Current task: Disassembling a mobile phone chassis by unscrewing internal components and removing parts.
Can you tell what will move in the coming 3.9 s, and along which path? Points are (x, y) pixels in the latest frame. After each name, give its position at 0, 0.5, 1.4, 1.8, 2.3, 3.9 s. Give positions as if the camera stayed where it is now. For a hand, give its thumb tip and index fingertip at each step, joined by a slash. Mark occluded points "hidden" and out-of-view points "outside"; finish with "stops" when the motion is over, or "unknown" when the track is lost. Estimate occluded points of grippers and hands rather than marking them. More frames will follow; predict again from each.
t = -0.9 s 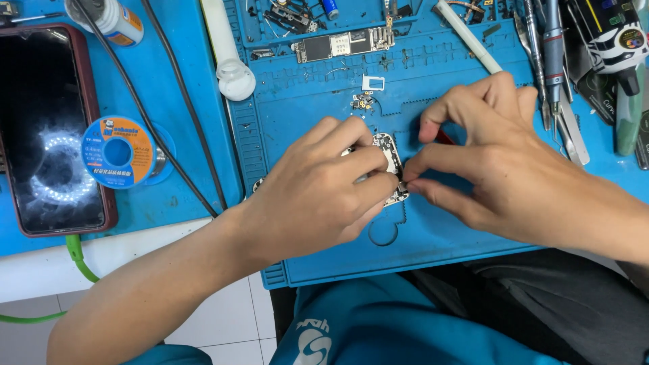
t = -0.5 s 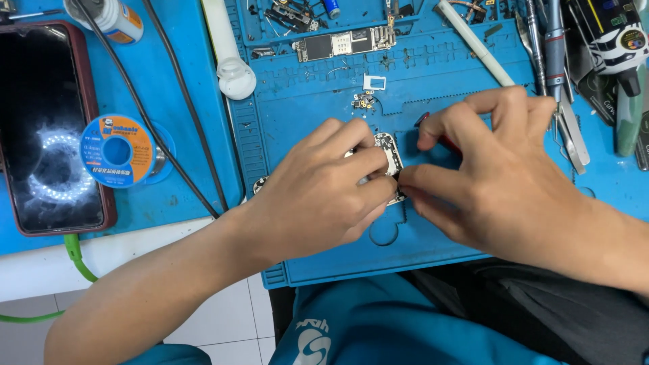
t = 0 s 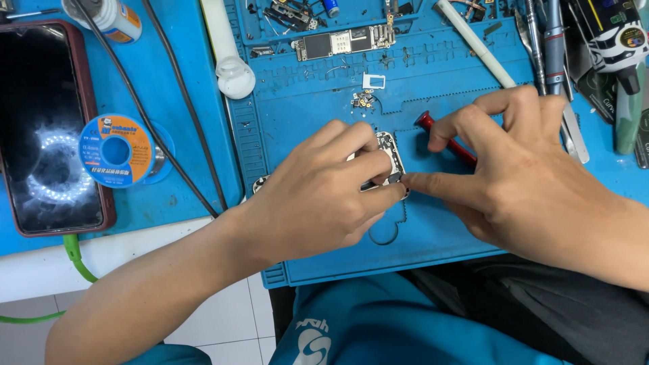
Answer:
gray-blue precision screwdriver: (555, 48) (555, 48) (555, 48) (555, 48) (545, 12) (603, 106)
left hand: (393, 189)/(396, 186) (387, 167)/(402, 152) (341, 98)/(361, 80) (344, 100)/(363, 83) (338, 111)/(343, 92) unknown
right hand: (440, 181)/(407, 175) (495, 277)/(469, 272) outside outside (540, 77)/(543, 37) (525, 114)/(642, 90)

